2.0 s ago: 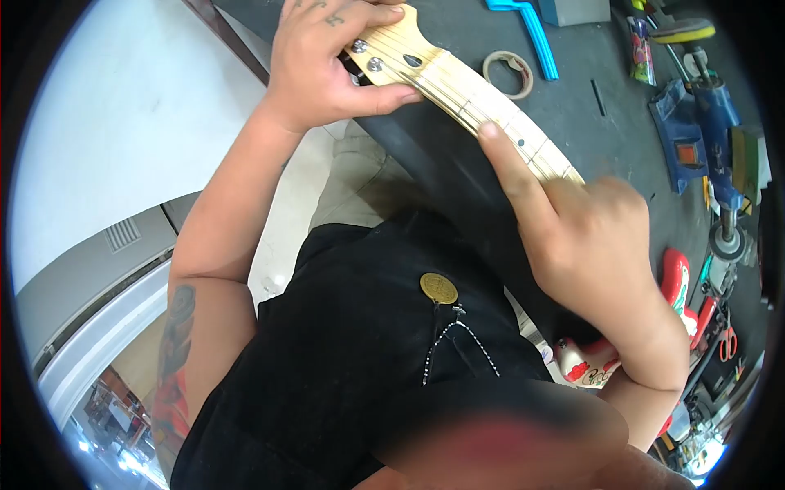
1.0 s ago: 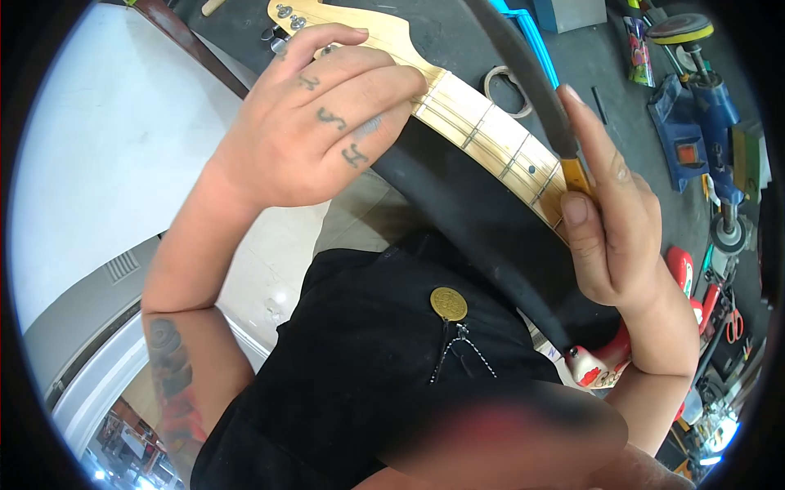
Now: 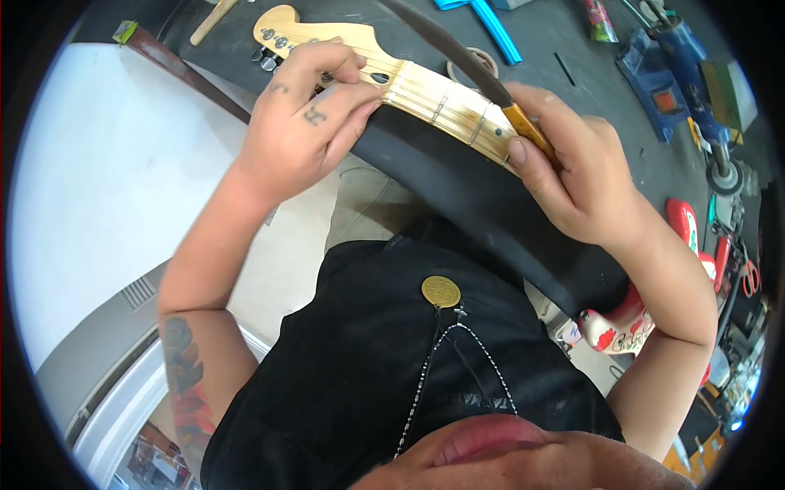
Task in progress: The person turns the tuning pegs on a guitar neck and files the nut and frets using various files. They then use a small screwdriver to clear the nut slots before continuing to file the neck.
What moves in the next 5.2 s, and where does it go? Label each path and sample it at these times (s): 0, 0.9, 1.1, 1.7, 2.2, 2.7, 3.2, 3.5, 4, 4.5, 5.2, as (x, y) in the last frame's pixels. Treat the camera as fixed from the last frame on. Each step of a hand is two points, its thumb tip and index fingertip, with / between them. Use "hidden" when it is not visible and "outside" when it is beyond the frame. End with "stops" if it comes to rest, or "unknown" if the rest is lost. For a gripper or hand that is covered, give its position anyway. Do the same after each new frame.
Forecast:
yellow-handled file: (481, 77) (486, 183) (490, 174) (488, 170) (491, 171) (492, 172) (480, 179) (486, 180) (491, 172) (496, 162) (494, 165)
left hand: (361, 105)/(371, 90) (410, 133)/(424, 109) (411, 133)/(423, 105) (400, 134)/(415, 107) (401, 140)/(406, 111) (347, 111)/(332, 101) (347, 105)/(331, 98) (354, 110)/(344, 99) (391, 125)/(421, 111) (400, 131)/(425, 111) (370, 115)/(381, 88)
right hand: (521, 139)/(497, 84) (511, 222)/(530, 171) (511, 214)/(526, 166) (512, 210)/(527, 167) (512, 215)/(525, 170) (512, 216)/(528, 171) (505, 223)/(529, 173) (508, 220)/(530, 171) (508, 218)/(528, 168) (509, 212)/(534, 158) (511, 210)/(532, 159)

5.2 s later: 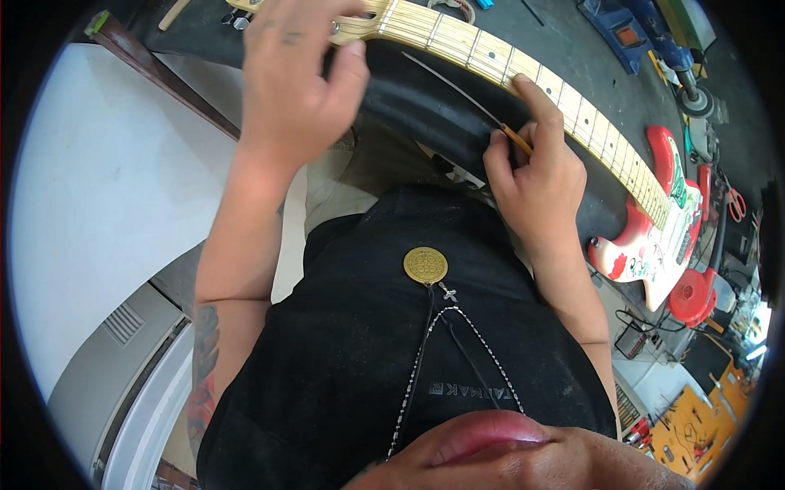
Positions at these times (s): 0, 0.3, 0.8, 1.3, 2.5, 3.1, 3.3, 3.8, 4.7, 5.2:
yellow-handled file: (476, 104) (478, 109) (483, 113) hidden (558, 58) stops
left hand: (353, 45)/(367, 12) (291, 47)/(284, 52) (297, 50)/(287, 41) (297, 60)/(296, 48) (351, 48)/(344, 5) (355, 40)/outside (351, 33)/(353, 5) (372, 48)/(367, 20) (387, 49)/(365, 29) (386, 44)/(362, 25)
right hand: (505, 138)/(520, 78) (501, 142)/(528, 91) (502, 145)/(528, 95) (586, 53)/(595, 55) unknown

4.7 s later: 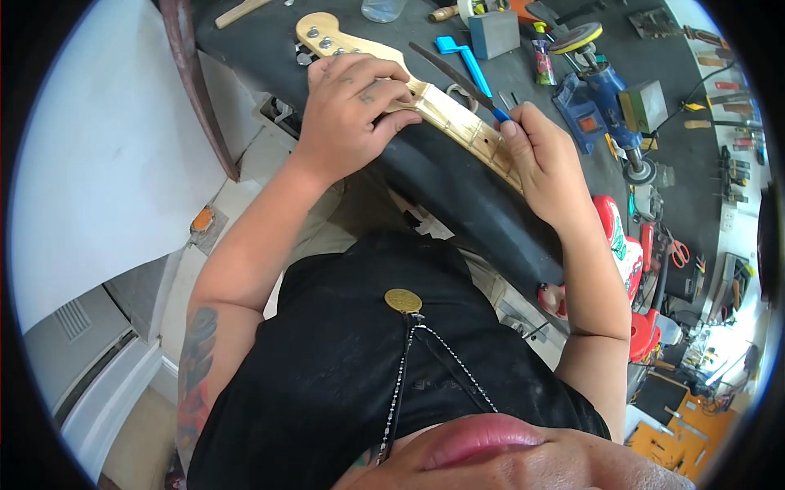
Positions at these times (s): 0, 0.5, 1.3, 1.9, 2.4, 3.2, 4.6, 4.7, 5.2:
blue-handled file: (478, 96) (513, 95) (472, 138) (471, 136) (456, 128) (457, 131) (472, 140) (450, 123) (491, 124)
left hand: (413, 121)/(403, 101) (413, 117)/(402, 98) (402, 115)/(397, 91) (395, 115)/(386, 86) (398, 118)/(382, 83) stops
right hand: (503, 125)/(509, 126) (530, 139)/(518, 93) (521, 182)/(485, 134) (517, 175)/(477, 132) (513, 172)/(472, 132) (514, 173)/(476, 134) (518, 176)/(480, 137) (512, 170)/(472, 129) (524, 175)/(494, 131)

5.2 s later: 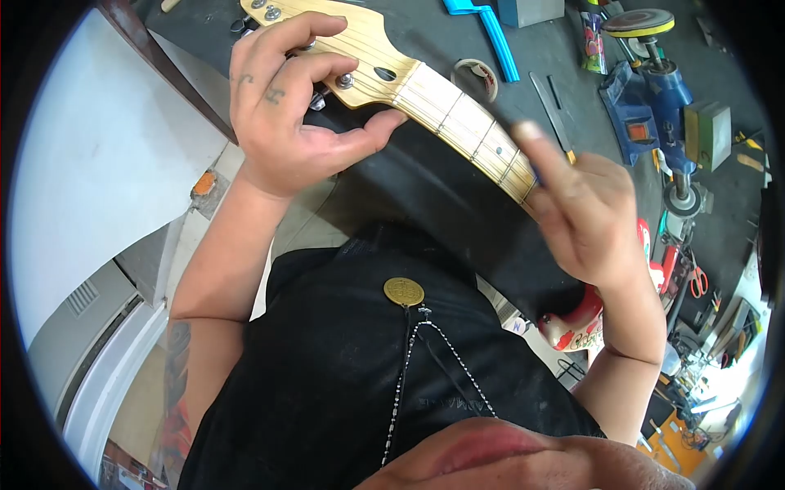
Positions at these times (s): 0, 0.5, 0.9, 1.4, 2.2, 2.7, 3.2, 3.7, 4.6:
blue-handled file: (508, 125) (608, 215) (467, 246) (464, 191) (464, 187) (492, 191) (487, 191) (496, 201) (498, 199)
left hand: (373, 104)/(346, 59) (381, 121)/(392, 85) (381, 122)/(402, 84) (400, 132)/(425, 91) (405, 144)/(435, 103) (408, 143)/(436, 102) (413, 144)/(438, 107) (399, 115)/(397, 70) (401, 146)/(431, 109)
right hand: (543, 201)/(508, 140) (576, 281)/(578, 245) (481, 257)/(484, 226) (484, 216)/(516, 159) (479, 213)/(502, 160) (494, 223)/(519, 177) (497, 220)/(517, 179) (494, 229)/(540, 187) (502, 227)/(518, 187)

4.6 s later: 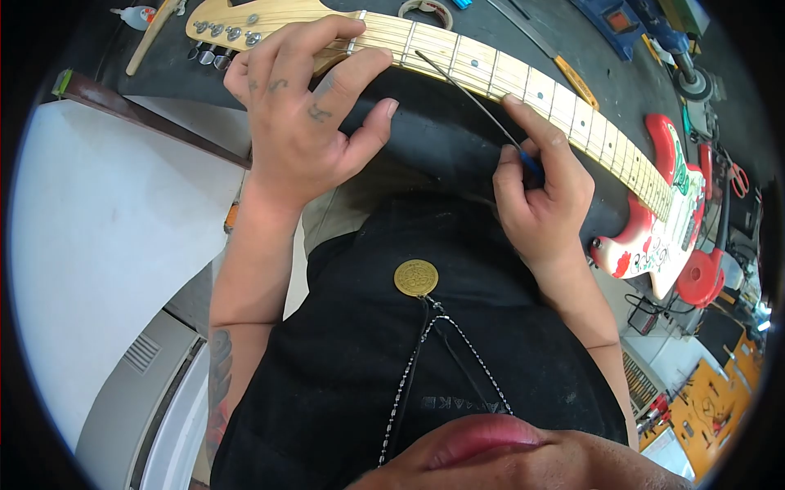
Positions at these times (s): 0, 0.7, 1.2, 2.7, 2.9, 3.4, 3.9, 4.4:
blue-handled file: (493, 120) (485, 121) (474, 140) (461, 169) (472, 188) (491, 213) (495, 187) (479, 130)
red and white painted electric guitar: (563, 108) (563, 108) (563, 108) (563, 108) (563, 108) (574, 115) (588, 126) (588, 126)
orange and black guitar neck rest: hidden hidden hidden hidden (421, 150) (409, 97) (438, 87) (439, 90)
left hand: (376, 101)/(380, 51) (382, 102)/(385, 57) (390, 86)/(380, 37) unknown
right hand: (511, 150)/(506, 98) (509, 153)/(506, 102) (503, 163)/(511, 105) (487, 180)/(503, 170) (492, 188)/(507, 182) (489, 198)/(499, 191) (486, 185)/(502, 181) (488, 149)/(510, 90)

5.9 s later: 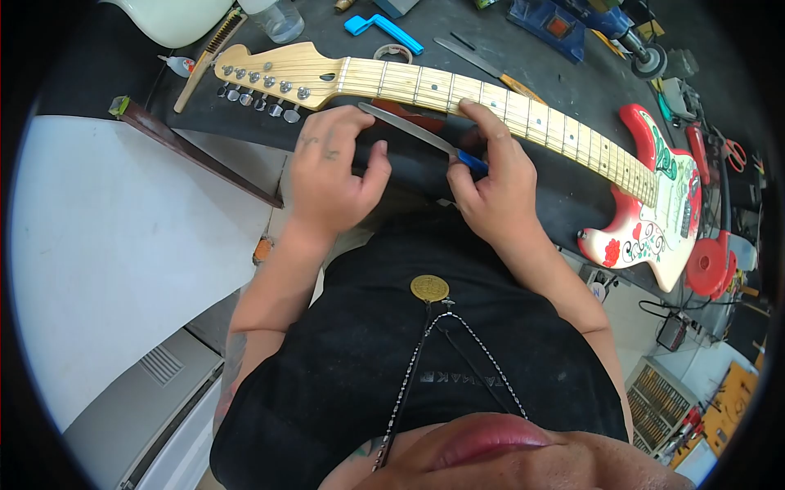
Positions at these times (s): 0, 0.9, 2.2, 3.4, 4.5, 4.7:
blue-handled file: (434, 141) (489, 152) (440, 159) (442, 165) (448, 168) (448, 168)
red and white painted electric guitar: (537, 122) (539, 124) (521, 117) stops
orange and black guitar neck rest: (406, 118) (427, 121) (453, 126) stops
left hand: (379, 153)/(367, 116) (422, 159)/(406, 106) (365, 138)/(365, 94) (321, 101)/(321, 79) (323, 86)/(328, 79) (325, 86)/(330, 77)
right hand: (455, 159)/(464, 101) (480, 193)/(526, 153) (462, 161)/(463, 108) (457, 187)/(469, 142) (523, 85)/(529, 73) (522, 92)/(528, 79)

